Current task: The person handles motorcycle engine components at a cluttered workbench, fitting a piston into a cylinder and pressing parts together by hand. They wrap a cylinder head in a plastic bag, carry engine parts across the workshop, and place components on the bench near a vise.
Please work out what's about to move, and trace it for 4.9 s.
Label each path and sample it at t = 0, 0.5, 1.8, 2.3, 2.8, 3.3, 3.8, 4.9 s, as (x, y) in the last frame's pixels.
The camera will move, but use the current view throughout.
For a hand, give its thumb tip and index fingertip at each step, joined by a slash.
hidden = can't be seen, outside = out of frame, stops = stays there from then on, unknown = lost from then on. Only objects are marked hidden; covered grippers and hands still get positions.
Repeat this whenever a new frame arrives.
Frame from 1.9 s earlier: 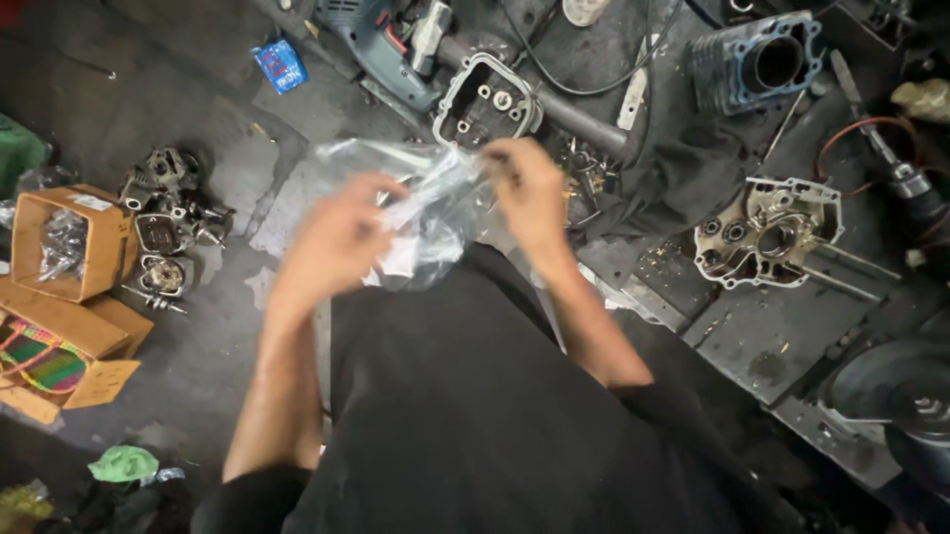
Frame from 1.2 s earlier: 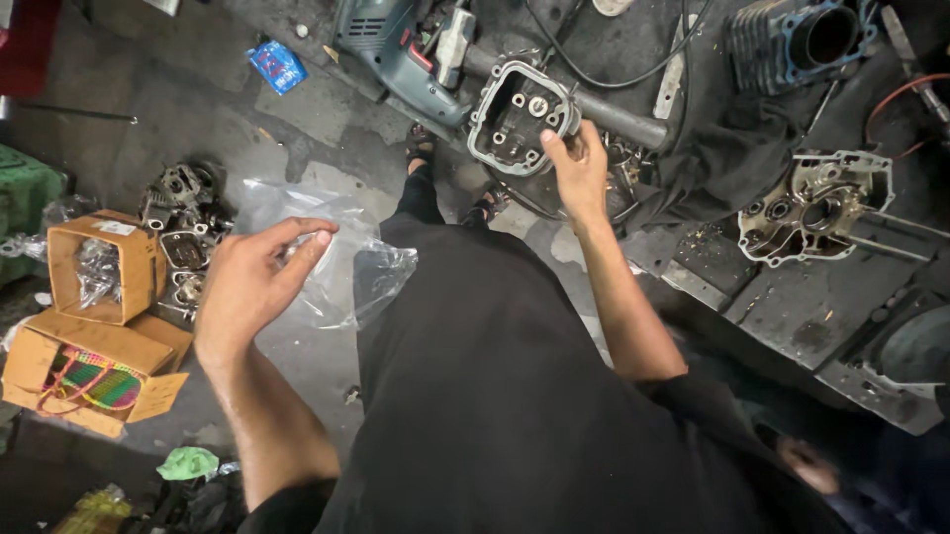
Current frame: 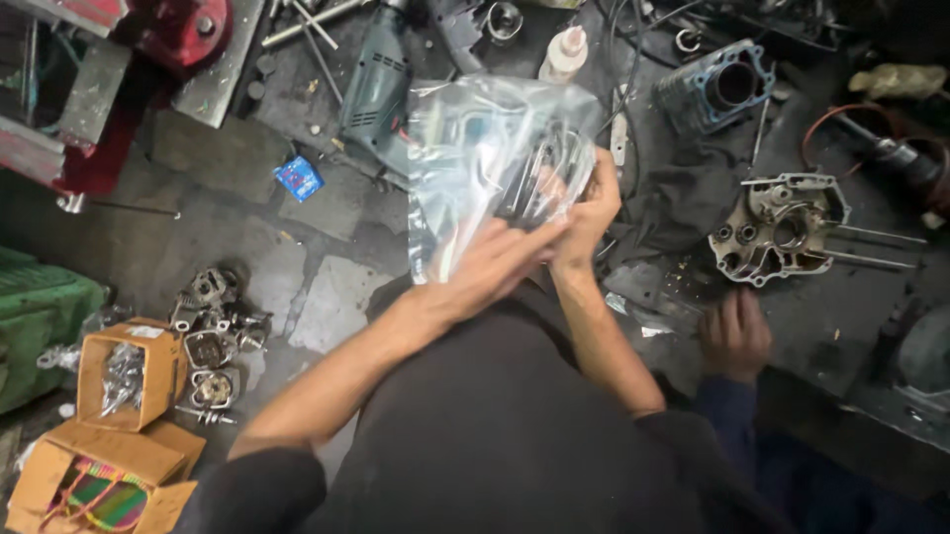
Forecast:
finned metal cylinder head: (546, 175) (487, 114) outside (682, 111) (698, 135) (661, 87) (635, 67) (632, 34)
clear plastic bag: (487, 171) (438, 112) outside (766, 56) (713, 124) (700, 67) (634, 43) (593, 112)
left hand: (517, 264)/(554, 220) (424, 152)/(434, 104) (458, 14)/outside (598, 243)/(624, 248) (502, 285)/(516, 309) (528, 114)/(530, 42) (472, 80)/(489, 58) (482, 252)/(478, 248)
right hand: (541, 172)/(564, 149) (509, 117)/(558, 54) (649, 55)/outside (621, 121)/(646, 78) (656, 165)/(685, 124) (659, 167)/(667, 62) (655, 152)/(631, 77) (587, 64)/(679, 31)

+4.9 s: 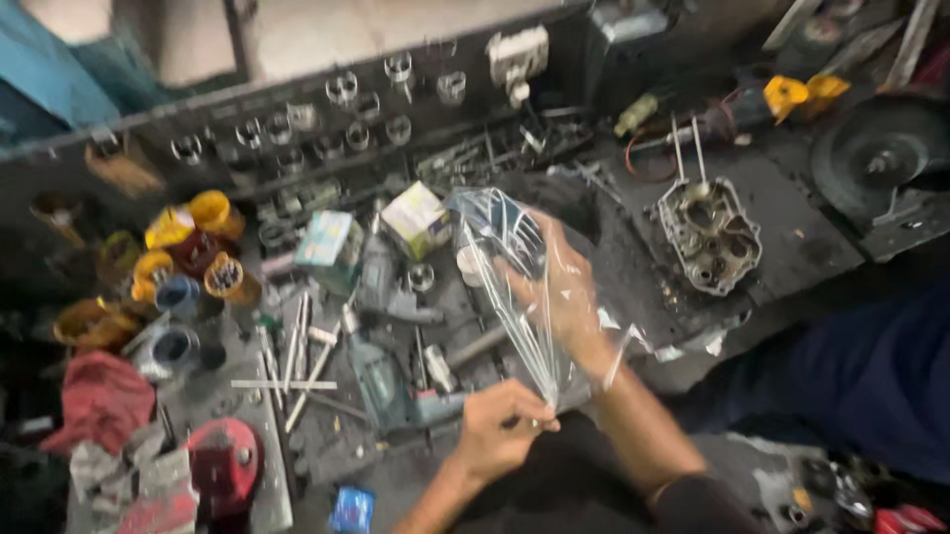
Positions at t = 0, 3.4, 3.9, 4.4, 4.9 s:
finned metal cylinder head: (508, 237) (492, 364) stops
clear plastic bag: (527, 282) (513, 376) (512, 378) (512, 381) (487, 346)
right hand: (500, 267)/(525, 216) (502, 378)/(479, 347) (502, 380)/(478, 349) (501, 380)/(479, 343) (511, 366)/(484, 318)

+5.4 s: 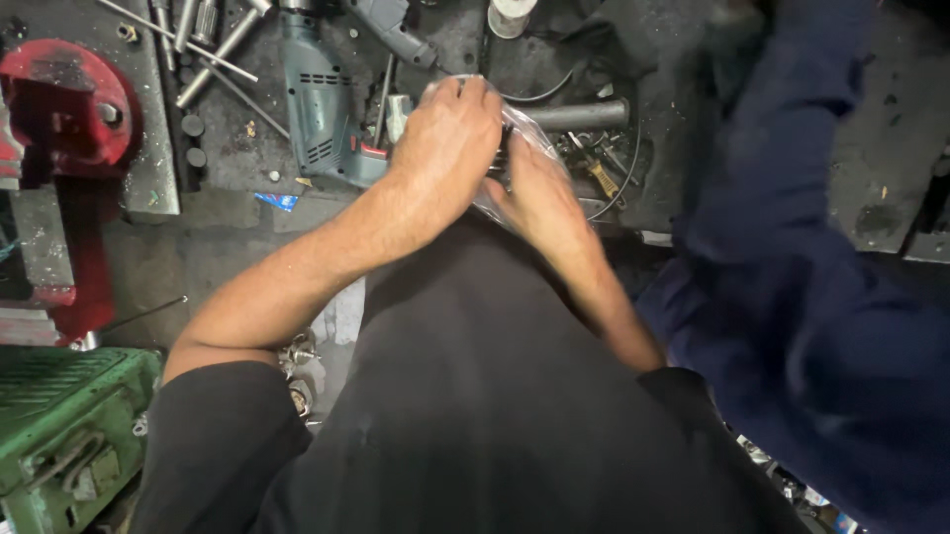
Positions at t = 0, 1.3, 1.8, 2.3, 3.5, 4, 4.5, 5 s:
finned metal cylinder head: (490, 141) (479, 147) (481, 162) (468, 165) (444, 184) (439, 181) (420, 179) (407, 178)
clear plastic bag: (502, 136) (482, 133) (496, 154) (474, 169) (444, 184) (442, 182) (422, 187) (409, 187)
left hand: (467, 148)/(474, 111) (458, 133)/(475, 117) (471, 148)/(481, 130) (370, 169)/(392, 101) (404, 194)/(437, 162) (409, 189)/(435, 177) (394, 187)/(413, 158) (392, 167)/(405, 149)
right hand: (485, 183)/(510, 122) (489, 170)/(493, 131) (481, 209)/(482, 175) (487, 216)/(485, 173) (455, 181)/(465, 161) (447, 193)/(454, 149) (415, 186)/(429, 151) (395, 160)/(400, 128)

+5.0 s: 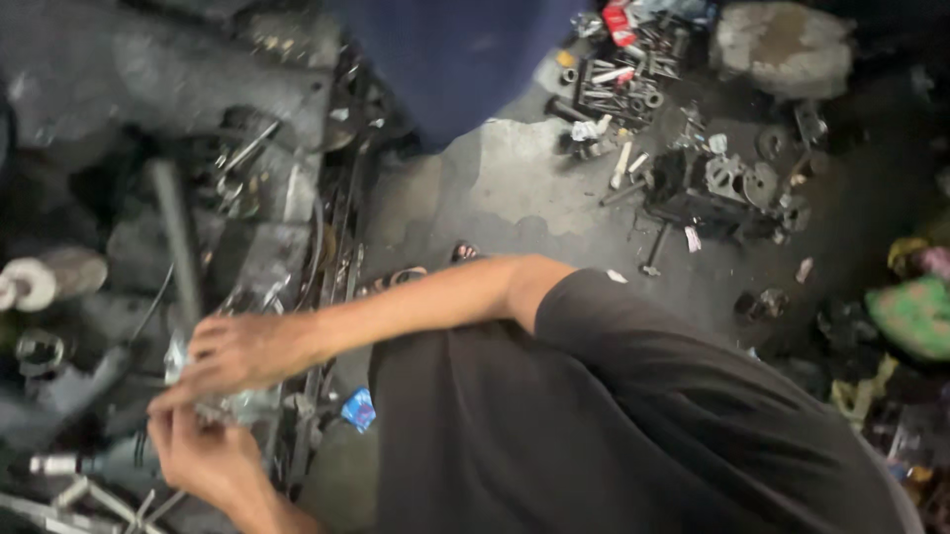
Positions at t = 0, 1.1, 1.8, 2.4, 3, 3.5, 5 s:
finned metal cylinder head: (226, 386) (218, 376) (219, 361) (222, 370) (224, 367) (210, 361) (264, 307)
clear plastic bag: (237, 383) (222, 371) (216, 356) (222, 363) (225, 363) (209, 358) (264, 297)
left hand: (209, 403)/(192, 389) (216, 391)/(189, 402) (229, 383)/(199, 364) (231, 389)/(208, 368) (205, 363)/(192, 357) (239, 363)/(176, 358) (308, 317)/(261, 293)
right hand: (210, 394)/(149, 407) (214, 391)/(193, 378) (253, 352)/(202, 347) (259, 371)/(196, 372) (257, 372)/(182, 366) (227, 383)/(193, 372) (285, 294)/(266, 291)

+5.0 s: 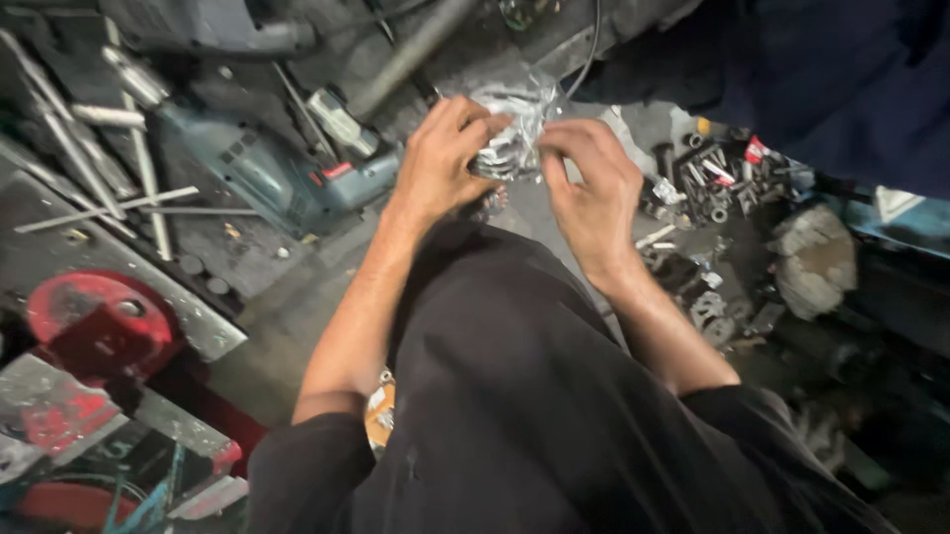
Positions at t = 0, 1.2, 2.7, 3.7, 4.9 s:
finned metal cylinder head: (499, 136) (509, 138) (505, 133) (497, 129) (421, 158)
clear plastic bag: (509, 129) (518, 130) (515, 126) (506, 122) (439, 139)
left hand: (498, 174)/(502, 120) (501, 180)/(508, 129) (503, 176)/(509, 125) (493, 178)/(495, 121) (451, 184)/(400, 140)
right hand: (547, 152)/(546, 135) (554, 173)/(557, 144) (544, 162)/(547, 141) (542, 175)/(534, 125) unknown

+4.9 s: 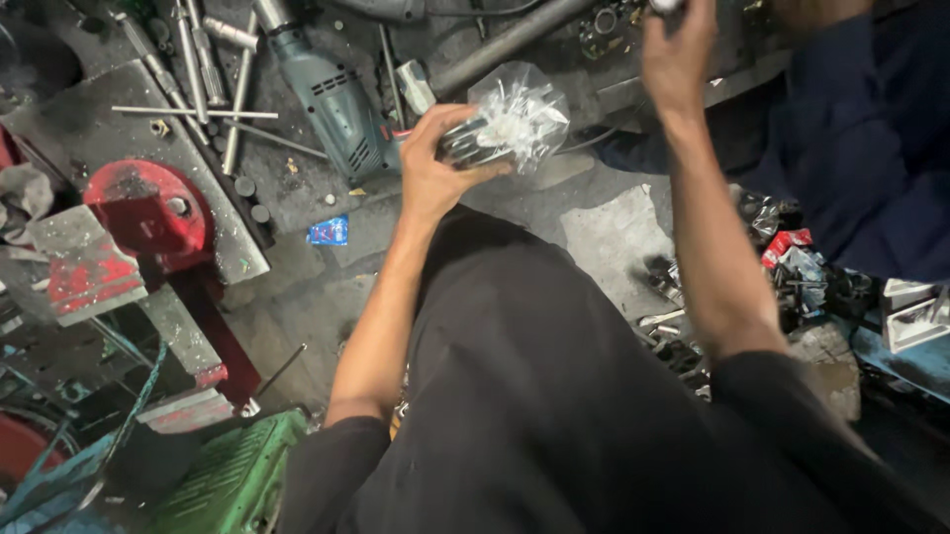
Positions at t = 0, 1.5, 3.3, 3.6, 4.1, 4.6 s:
finned metal cylinder head: (487, 136) (502, 124) (489, 107) (545, 190) (635, 377) (697, 515)
clear plastic bag: (508, 123) (512, 113) (497, 104) (547, 188) (638, 377) (700, 515)
left hand: (507, 168)/(474, 115) (526, 156)/(501, 97) (488, 149)/(478, 96) (511, 185)/(535, 151) (641, 386)/(658, 348) (720, 531)/(727, 500)

